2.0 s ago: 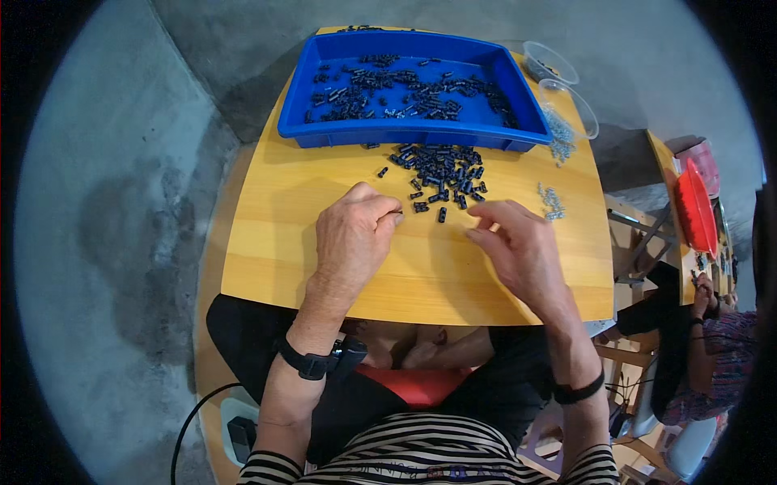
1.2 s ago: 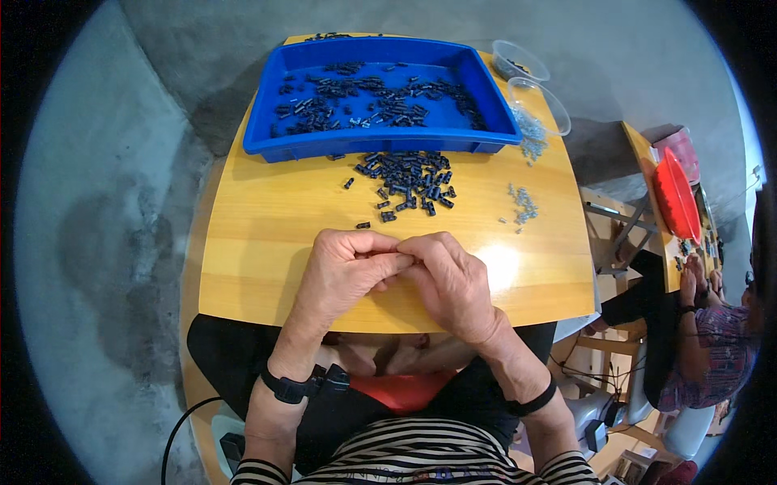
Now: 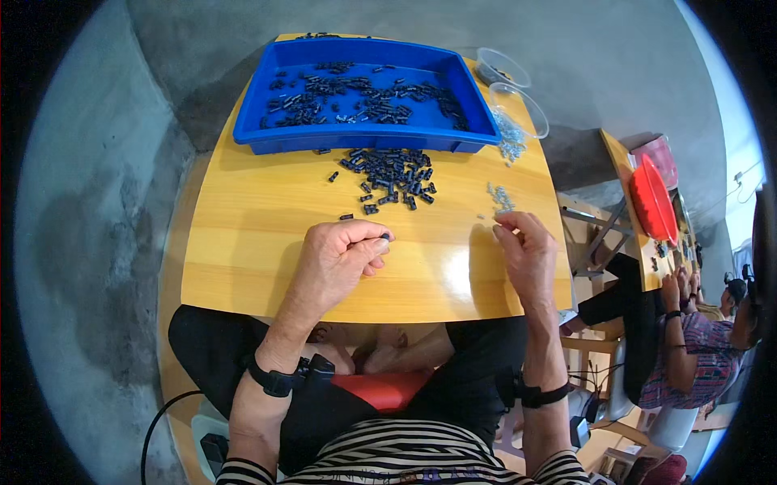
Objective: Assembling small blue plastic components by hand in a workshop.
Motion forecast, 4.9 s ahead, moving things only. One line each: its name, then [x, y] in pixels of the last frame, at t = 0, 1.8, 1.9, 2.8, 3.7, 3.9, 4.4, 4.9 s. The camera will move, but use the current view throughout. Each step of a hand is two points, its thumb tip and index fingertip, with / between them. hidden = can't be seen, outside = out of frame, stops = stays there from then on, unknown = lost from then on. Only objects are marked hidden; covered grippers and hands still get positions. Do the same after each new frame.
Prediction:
dark blue plastic sleeve: [386, 236] [395, 251] [394, 251] [386, 251] [402, 258] [399, 263] stops
left hand: [384, 243]/[390, 239] [387, 263]/[394, 249] [387, 263]/[394, 249] [375, 241]/[386, 230] [392, 264]/[396, 253] [389, 269]/[396, 257] [384, 273]/[392, 262] [393, 274]/[398, 264]
right hand: [501, 231]/[503, 223] [417, 244]/[404, 231] [417, 244]/[404, 231] [416, 243]/[401, 226] [419, 254]/[409, 235] [415, 258]/[408, 236] [410, 262]/[406, 240] [412, 261]/[401, 240]

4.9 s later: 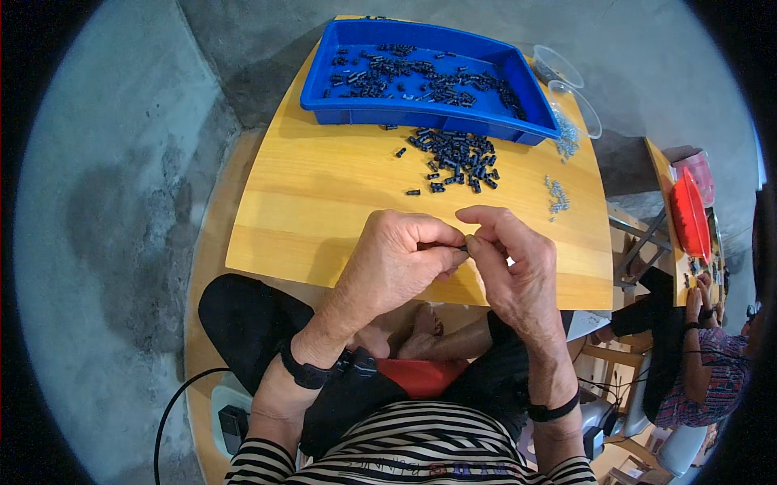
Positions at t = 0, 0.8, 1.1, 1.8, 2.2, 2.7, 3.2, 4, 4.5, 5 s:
dark blue plastic sleeve: [461, 249] [466, 248] [467, 246] [469, 246] [469, 248] [466, 228] [467, 227] [443, 214] [428, 206] [428, 205]
left hand: [457, 253]/[462, 244] [462, 249]/[465, 242] [465, 251]/[468, 241] [464, 251]/[467, 241] [465, 250]/[469, 242] [460, 233]/[465, 227] [452, 225]/[463, 219] [454, 220]/[456, 227] [418, 198]/[426, 204] [387, 176]/[394, 178]
right hand: [478, 241]/[470, 218] [472, 235]/[462, 231] [472, 238]/[458, 228] [479, 245]/[461, 228] [476, 246]/[458, 230] [474, 239]/[470, 216] [460, 237]/[465, 211] [452, 236]/[457, 209] [468, 224]/[467, 206] [438, 197]/[437, 186]

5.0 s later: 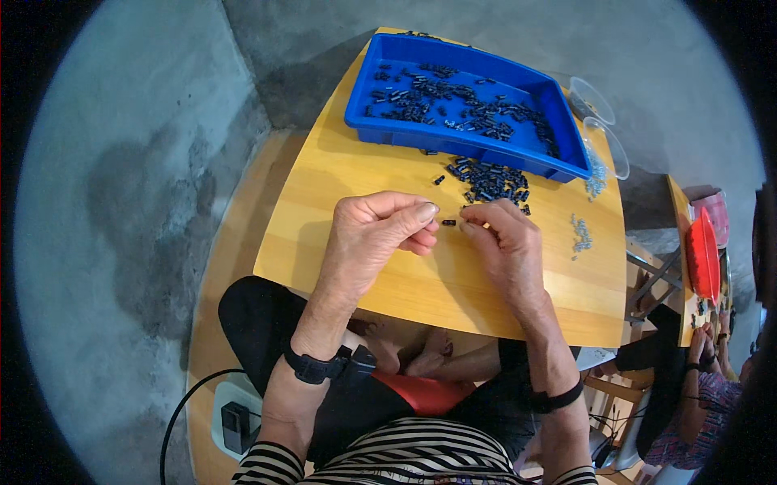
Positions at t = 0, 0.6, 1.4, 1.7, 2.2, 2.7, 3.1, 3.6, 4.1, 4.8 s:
dark blue plastic sleeve: [463, 239] [464, 238] [484, 264] [484, 264] [482, 259] [486, 253] [484, 252] [484, 250] [481, 246] [483, 252]
dark blue plastic connector: [481, 231] [491, 242] [493, 262] [493, 264] [487, 261] [493, 249] [491, 248] [489, 249] hidden hidden
left hand: [427, 207]/[433, 208] [458, 244]/[462, 239] [479, 271]/[483, 264] [480, 272]/[484, 265] [481, 269]/[483, 263] [478, 262]/[482, 259] [478, 261]/[483, 258] [480, 257]/[485, 253] [472, 253]/[479, 247] [474, 255]/[479, 258]
right hand: [471, 228]/[471, 217] [493, 243]/[492, 236] [499, 262]/[496, 252] [507, 260]/[501, 253] [503, 255]/[498, 251] [502, 245]/[489, 238] [492, 247]/[484, 237] [489, 249]/[489, 238] [465, 275]/[480, 230] [470, 277]/[481, 236]

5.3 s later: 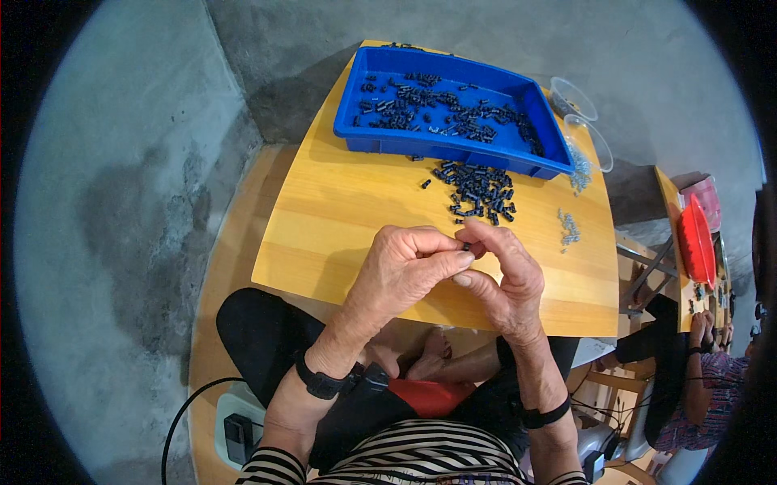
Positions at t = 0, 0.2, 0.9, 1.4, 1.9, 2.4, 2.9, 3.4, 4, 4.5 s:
dark blue plastic sleeve: [466, 247] [466, 247] [470, 246] [472, 252] hidden hidden hidden hidden [475, 263] [469, 267]
right hand: [455, 277]/[466, 230] [454, 274]/[470, 226] [472, 264]/[476, 230] [479, 266]/[486, 252] [473, 278]/[492, 270] [472, 278]/[491, 266] [477, 277]/[494, 266] [473, 273]/[493, 264] [482, 256]/[484, 256] [474, 261]/[478, 262]

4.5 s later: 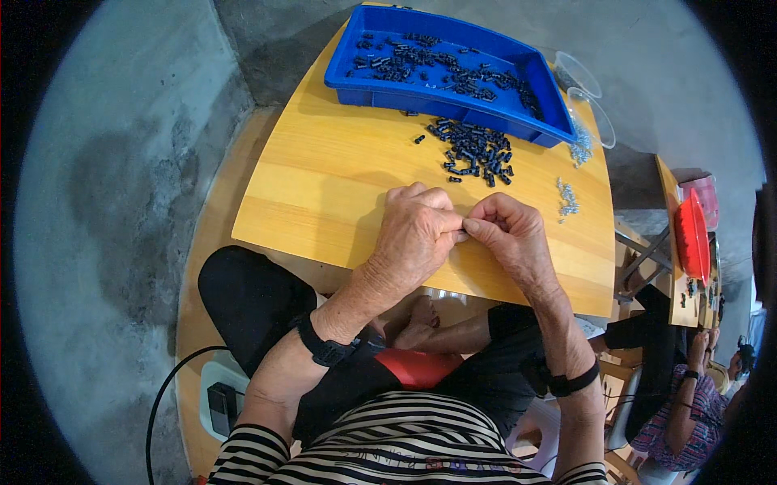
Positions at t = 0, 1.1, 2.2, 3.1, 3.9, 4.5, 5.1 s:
dark blue plastic sleeve: [463, 229] hidden hidden [465, 245] [485, 282] [490, 287] [544, 293]
dark blue plastic connector: hidden hidden hidden [466, 239] [488, 271] [494, 278] [547, 285]
left hand: [464, 235]/[458, 228] [459, 244]/[461, 238] [454, 237]/[459, 219] [463, 261]/[455, 254] [479, 275]/[482, 280] [486, 279]/[488, 285] [477, 272]/[476, 275]
right hand: [468, 223]/[471, 225] [447, 138]/[426, 147] [424, 165]/[405, 163] [466, 291]/[476, 234] [470, 297]/[489, 261] [477, 301]/[494, 267] [537, 299]/[555, 274]

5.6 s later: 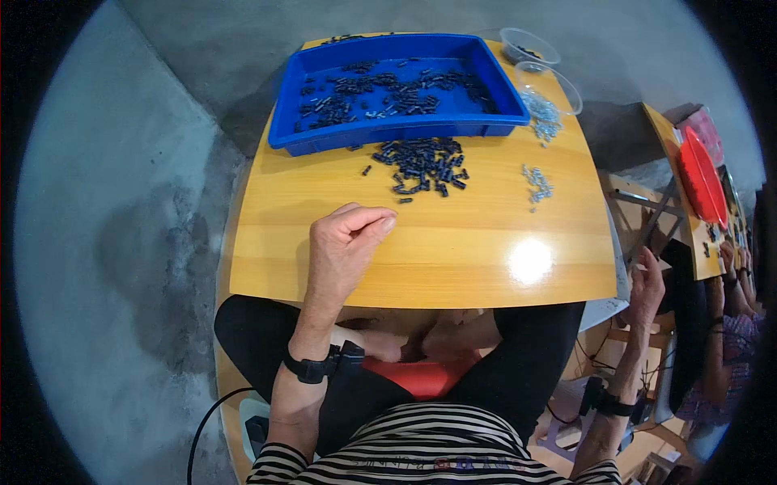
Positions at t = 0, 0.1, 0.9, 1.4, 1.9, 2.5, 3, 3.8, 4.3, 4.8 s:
dark blue plastic connector: [404, 200] [404, 200] [390, 193] [407, 204] stops
dark blue plastic sleeve: hidden hidden hidden hidden [424, 190] [447, 229] [455, 246] [457, 264] stops
small clear insert: hidden hidden hidden hidden hidden hidden hidden hidden [531, 206] [499, 247]
left hand: [389, 222]/[390, 217] [386, 218]/[387, 209] [379, 203]/[384, 189] [384, 205]/[386, 191] [404, 208]/[403, 188] [431, 229]/[435, 217] [450, 252]/[447, 242] [455, 269]/[453, 259] stops
right hand: [639, 267]/[646, 249] [641, 266]/[646, 246] [411, 204]/[407, 196] [419, 172]/[420, 163] [433, 181]/[420, 181] [456, 219]/[445, 212] [464, 250]/[461, 247] [493, 263]/[493, 258] [543, 213]/[545, 203] [506, 249]/[506, 246]

